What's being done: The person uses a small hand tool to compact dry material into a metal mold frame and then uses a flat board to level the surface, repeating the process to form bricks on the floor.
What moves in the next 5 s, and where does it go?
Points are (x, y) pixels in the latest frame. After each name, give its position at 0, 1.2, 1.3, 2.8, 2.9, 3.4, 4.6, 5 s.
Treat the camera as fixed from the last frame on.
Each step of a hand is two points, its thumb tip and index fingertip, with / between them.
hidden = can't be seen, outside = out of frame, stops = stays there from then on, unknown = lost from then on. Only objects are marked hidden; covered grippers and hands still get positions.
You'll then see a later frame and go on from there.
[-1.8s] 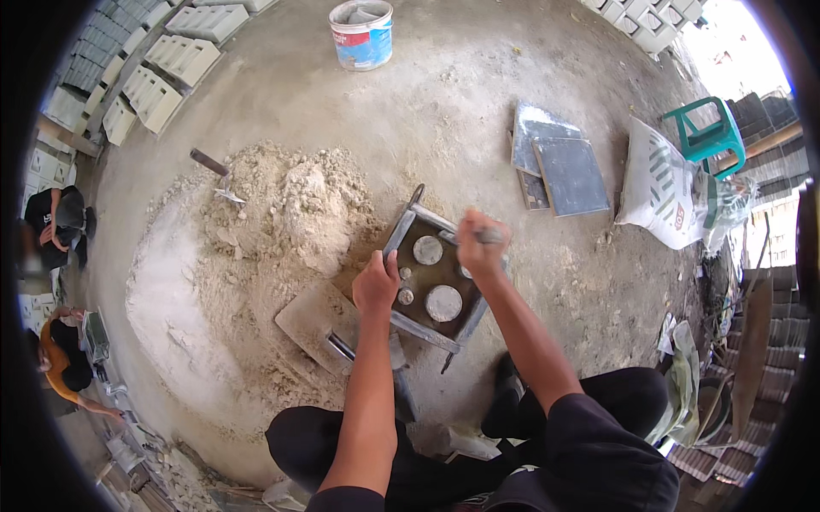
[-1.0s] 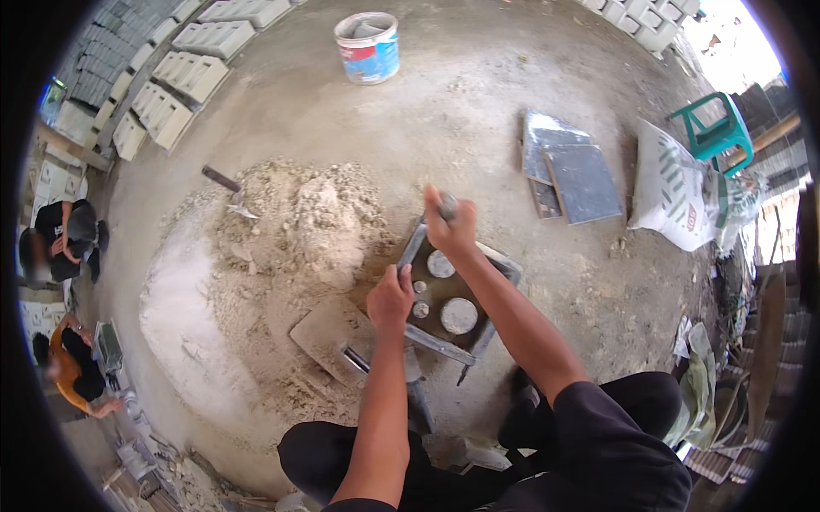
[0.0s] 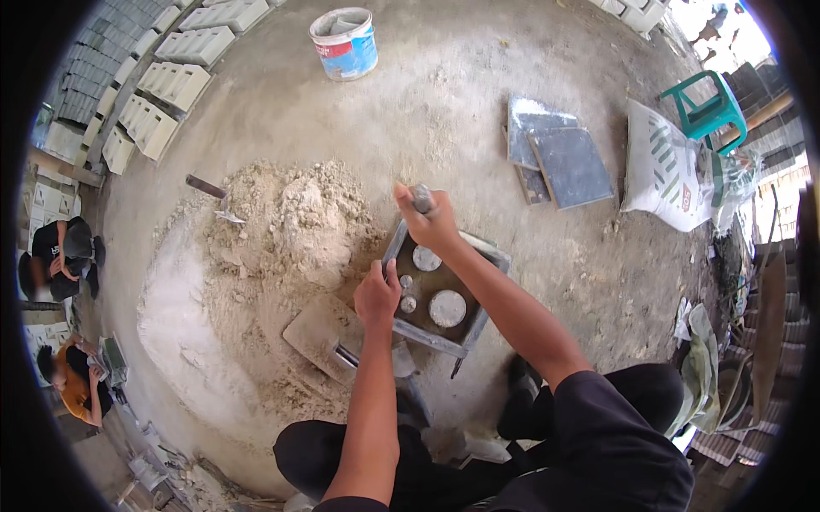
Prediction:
small metal hammer: (420, 209) (444, 193) (437, 196) (455, 226) (454, 224) (462, 223) (436, 210) (430, 202)
right hand: (396, 187)/(413, 215) (426, 154)/(432, 191) (422, 158)/(430, 194) (434, 199)/(441, 226) (430, 197)/(436, 223) (442, 192)/(451, 222) (411, 187)/(424, 213) (412, 188)/(427, 213)

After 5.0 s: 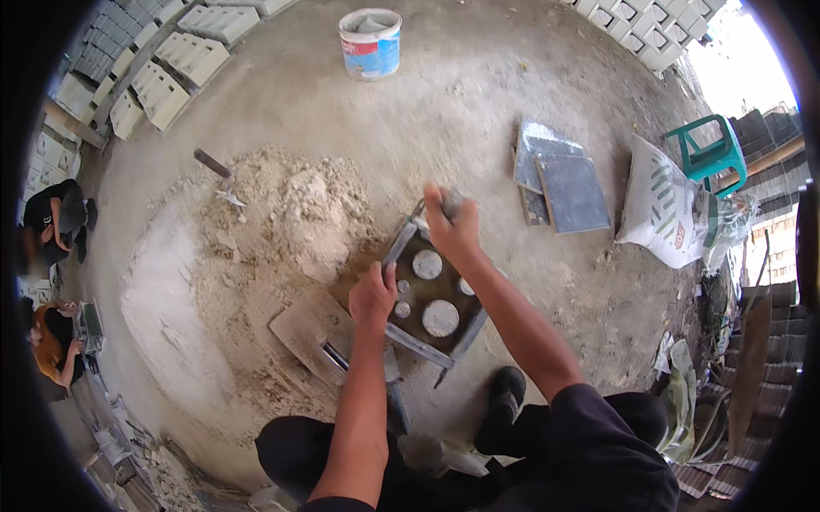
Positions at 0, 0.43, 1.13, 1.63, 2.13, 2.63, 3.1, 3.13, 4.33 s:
small metal hammer: (442, 214) (469, 249) (500, 259) (508, 264) (516, 265) (504, 263) (510, 278) (513, 274) (479, 246)
right hand: (427, 197)/(437, 224) (456, 221)/(462, 246) (489, 229)/(484, 256) (502, 231)/(498, 260) (520, 236)/(510, 266) (502, 233)/(501, 263) (515, 245)/(509, 274) (514, 243)/(508, 272) (473, 209)/(471, 239)

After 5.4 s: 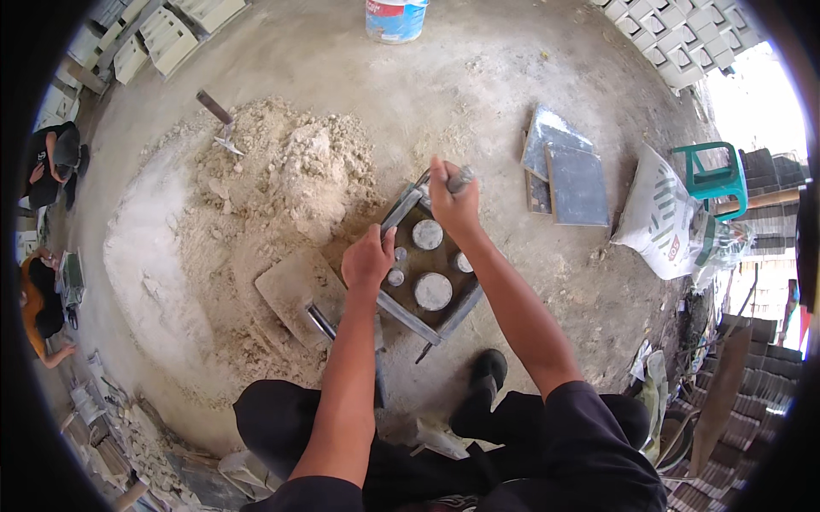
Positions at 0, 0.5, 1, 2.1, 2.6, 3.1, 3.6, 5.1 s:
small metal hammer: (447, 191) (480, 216) (496, 226) (480, 243) (486, 259) (489, 275) (490, 283) (516, 266)
left hand: (390, 230)/(375, 240) (391, 230)/(376, 237) (387, 230)/(372, 238) (390, 229)/(375, 239) (390, 229)/(375, 238) (389, 230)/(373, 239) (383, 236)/(368, 231) (359, 267)/(350, 286)
right hand: (434, 154)/(437, 185) (469, 181)/(468, 211) (492, 188)/(481, 215) (477, 205)/(467, 235) (473, 224)/(474, 257) (483, 248)/(484, 280) (489, 257)/(483, 284) (518, 238)/(514, 267)

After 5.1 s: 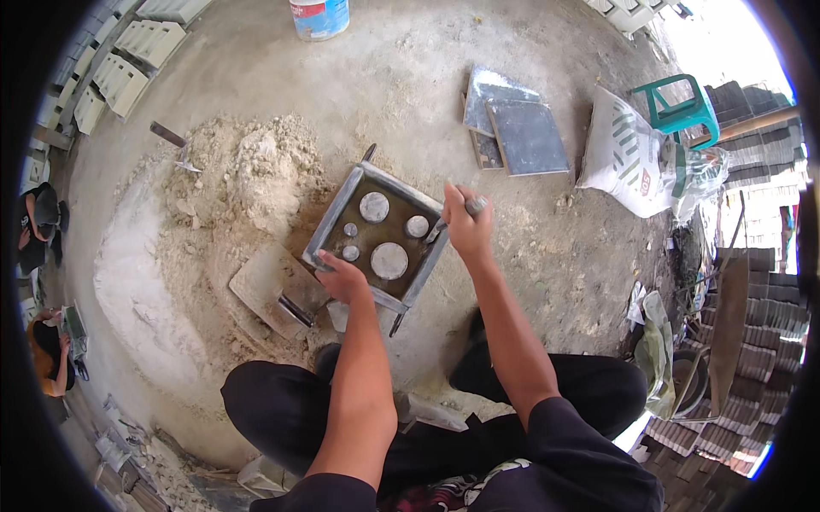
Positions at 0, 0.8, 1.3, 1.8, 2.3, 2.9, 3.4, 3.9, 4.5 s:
small metal hammer: (456, 218) (448, 246) (440, 270) (436, 284) (426, 290) (421, 297) (415, 301) (414, 302) (441, 276)
right hand: (452, 190)/(455, 219) (442, 224)/(443, 252) (432, 240)/(436, 268) (433, 252)/(438, 282) (425, 264)/(429, 295) (413, 279)/(425, 308) (400, 281)/(415, 304) (397, 284)/(414, 306) (434, 249)/(436, 278)

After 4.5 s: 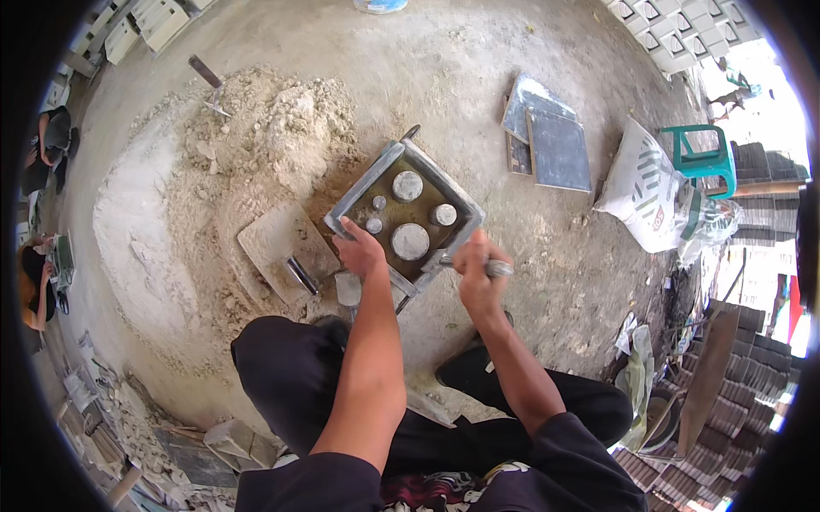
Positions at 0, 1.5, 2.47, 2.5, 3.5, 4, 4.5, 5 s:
small metal hammer: (471, 264) (472, 231) (452, 294) (451, 293) (475, 259) (466, 274) (453, 282) (460, 279)
left hand: (345, 216)/(341, 235) (345, 215)/(337, 234) (347, 214)/(340, 233) (347, 216)/(341, 235) (388, 218)/(369, 196) (388, 221)/(365, 196) (367, 261)/(335, 246) (395, 265)/(357, 224)
right hand: (472, 236)/(465, 266) (466, 196)/(470, 226) (445, 275)/(454, 304) (444, 274)/(453, 303) (476, 226)/(470, 260) (469, 257)/(463, 279) (457, 260)/(451, 282) (465, 244)/(454, 263)

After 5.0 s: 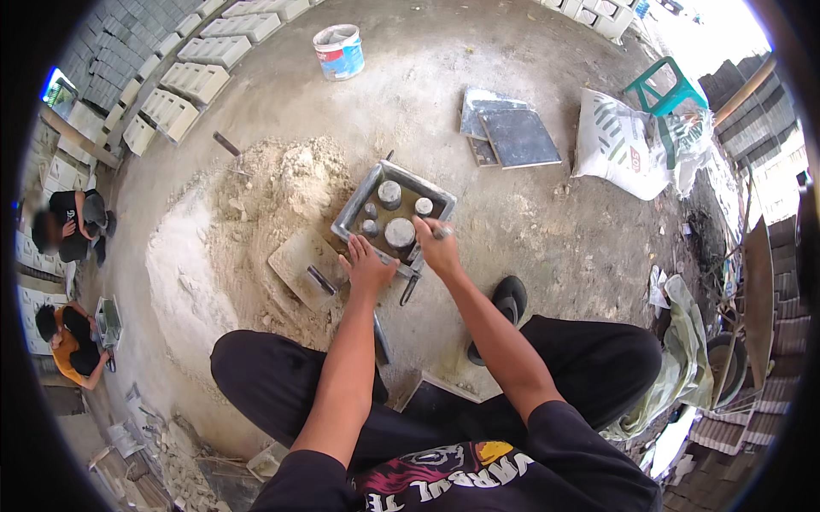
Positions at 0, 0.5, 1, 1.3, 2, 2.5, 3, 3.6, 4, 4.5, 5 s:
small metal hammer: (430, 242) (436, 240) (432, 246) (430, 225) (455, 208) (465, 194) (454, 192) (444, 199) (444, 201) (431, 214) (426, 217)
right hand: (423, 211)/(422, 231) (442, 208)/(435, 232) (435, 214)/(430, 238) (442, 198)/(435, 220) (465, 178)/(457, 200) (476, 160)/(469, 183) (462, 157)/(456, 180) (444, 156)/(442, 179) (435, 166)/(433, 185) (430, 185)/(426, 205) (424, 184)/(421, 204)

